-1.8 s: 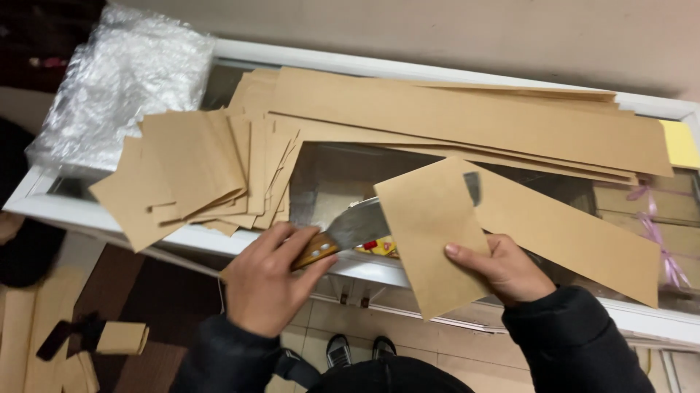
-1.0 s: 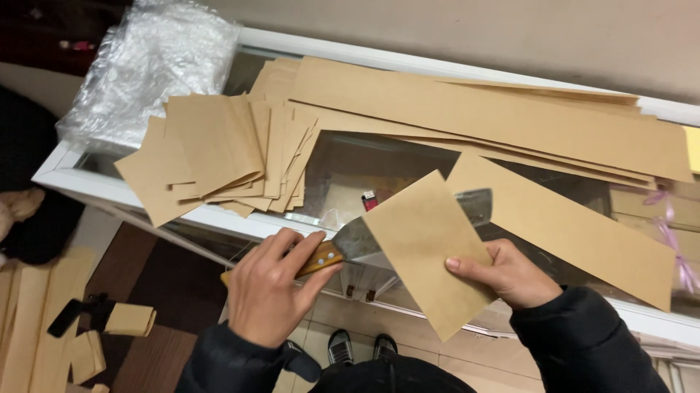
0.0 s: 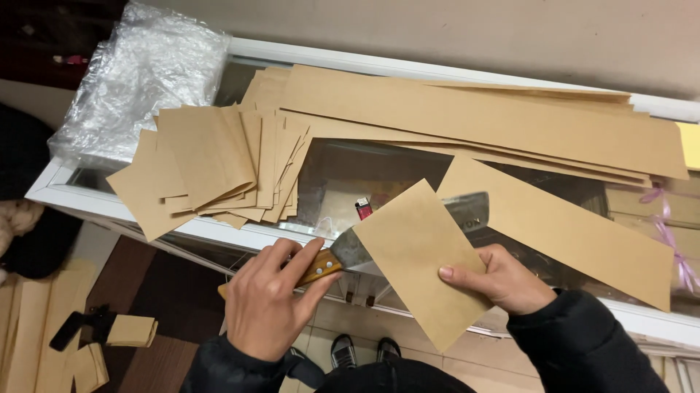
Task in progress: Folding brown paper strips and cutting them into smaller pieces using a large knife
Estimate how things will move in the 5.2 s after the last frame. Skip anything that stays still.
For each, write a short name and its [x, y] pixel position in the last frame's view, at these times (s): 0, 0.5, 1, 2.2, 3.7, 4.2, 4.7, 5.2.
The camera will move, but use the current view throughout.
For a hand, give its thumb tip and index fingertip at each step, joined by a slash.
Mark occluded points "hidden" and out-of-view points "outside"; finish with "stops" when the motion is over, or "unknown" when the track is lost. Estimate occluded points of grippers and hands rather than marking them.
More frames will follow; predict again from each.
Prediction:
large knife with wooden handle: [352, 249] [314, 255] [353, 245] [298, 199] [314, 189] stops
folded brown paper piece: [424, 262] [449, 263] [424, 267] [432, 278] [215, 164] stops
brown paper strip: [558, 231] [558, 231] [558, 231] [558, 231] [558, 231] [540, 214] [511, 197] [463, 198]
left hand: [336, 272]/[319, 239] [296, 287]/[277, 251] [338, 269]/[321, 238] [286, 236]/[264, 208] [241, 185]/[223, 163] [397, 244]/[379, 225] [435, 248]/[424, 223] [425, 205]/[427, 194]
right hand: [442, 271]/[436, 283] [462, 266]/[459, 281] [442, 276]/[434, 285] [447, 285]/[456, 303] [432, 212]/[414, 203] [521, 229]/[549, 183] [532, 198]/[543, 197] [495, 206]/[509, 220]

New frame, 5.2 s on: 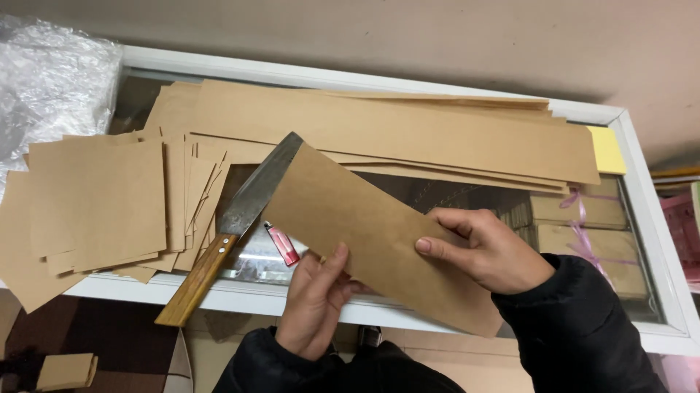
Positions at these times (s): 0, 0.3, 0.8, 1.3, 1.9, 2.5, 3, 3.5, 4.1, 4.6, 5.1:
brown paper strip: [385, 238] [343, 231] [400, 247] [404, 251] [411, 248] [411, 249] [411, 250] [409, 251] [403, 243] stops
red lighter: [282, 245] [282, 245] [282, 245] [282, 245] [282, 245] [282, 245] [282, 245] [282, 245] [282, 245] [282, 245] [302, 224]
left hand: [346, 249]/[352, 229] [285, 232]/[294, 233] [352, 261]/[352, 213] [438, 289]/[424, 244] [378, 273]/[371, 228] [372, 268]/[370, 228] [370, 267]/[370, 228] [369, 266]/[369, 228] [384, 267]/[374, 225] [372, 262]/[361, 221] [307, 251]/[286, 216]
right hand: [418, 244]/[433, 256] [437, 278]/[429, 271] [454, 249]/[469, 265] [454, 240]/[443, 262] [448, 248]/[458, 263] [451, 250]/[462, 266] [451, 251]/[468, 265] [450, 251]/[464, 265] [454, 218]/[457, 213] [380, 243]/[379, 215] [382, 260]/[375, 229]

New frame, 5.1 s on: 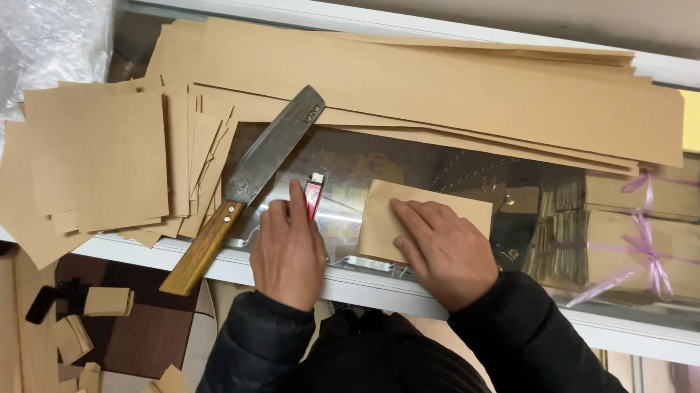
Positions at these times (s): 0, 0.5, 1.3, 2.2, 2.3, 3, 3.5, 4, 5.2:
brown paper strip: [424, 226] [426, 227] [424, 227] [426, 228] [425, 227] [422, 228] [424, 227] [423, 227] [431, 354]
red lighter: [313, 196] [344, 194] [368, 165] [354, 253] [347, 239] [367, 167] [339, 246] [309, 240] [300, 271]
left hand: [316, 227]/[295, 188] [346, 207]/[339, 189] [371, 172]/[373, 159] [353, 259]/[361, 238] [349, 252]/[356, 230] [368, 184]/[370, 167] [342, 255]/[340, 227] [312, 246]/[299, 204] [375, 366]/[376, 350]
right hand: [398, 242]/[393, 206] [394, 244]/[385, 211] [377, 253]/[380, 215] [384, 252]/[380, 216] [385, 252]/[380, 215] [386, 252]/[379, 216] [393, 246]/[394, 215] [429, 246]/[456, 189] [438, 357]/[431, 305]

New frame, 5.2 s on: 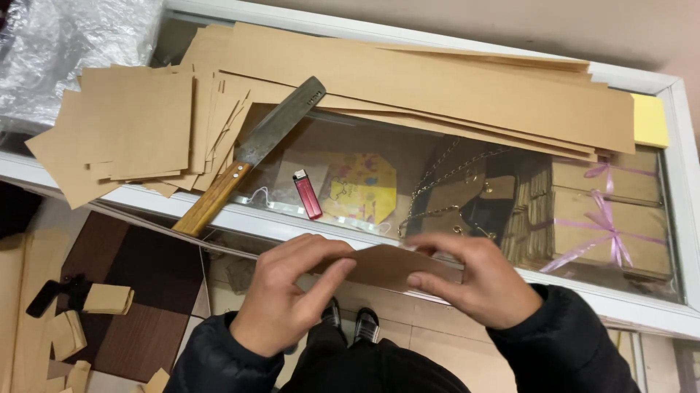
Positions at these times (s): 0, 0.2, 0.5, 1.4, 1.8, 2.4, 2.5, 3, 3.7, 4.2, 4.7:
large knife with wooden handle: [249, 155] [249, 155] [249, 155] [243, 179] [251, 205] [242, 208] [242, 209] [241, 214] [287, 221] [287, 214] [269, 224]
brown paper strip: [400, 270] [372, 271] [369, 217] [417, 220] [439, 209] [432, 211] [432, 211] [428, 213] [364, 235] [373, 235] [392, 236]
left hand: [350, 263]/[352, 253] [323, 251]/[326, 243] [262, 213]/[249, 186] [233, 215]/[213, 178] [233, 236]/[218, 211] [229, 237]/[214, 213] [230, 238]/[214, 214] [227, 242]/[211, 219] [278, 242]/[259, 217] [278, 236]/[258, 212] [260, 250]/[241, 219]
right hand: [408, 282]/[406, 243] [389, 280]/[395, 287] [377, 237]/[384, 244] [427, 231]/[416, 239] [449, 218]/[434, 224] [444, 221]/[430, 227] [444, 222]/[431, 228] [441, 225]/[429, 229] [378, 248]/[375, 253] [387, 247]/[384, 254] [408, 249]/[405, 255]

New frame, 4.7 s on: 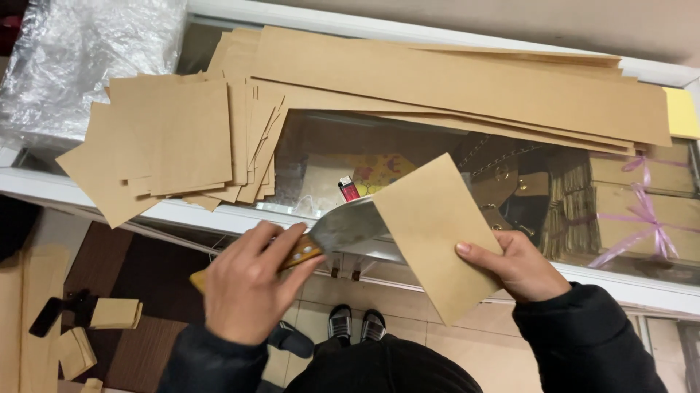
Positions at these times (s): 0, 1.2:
large knife with wooden handle: [331, 233] [305, 247]
left hand: [322, 260]/[301, 229] [297, 277]/[274, 241]

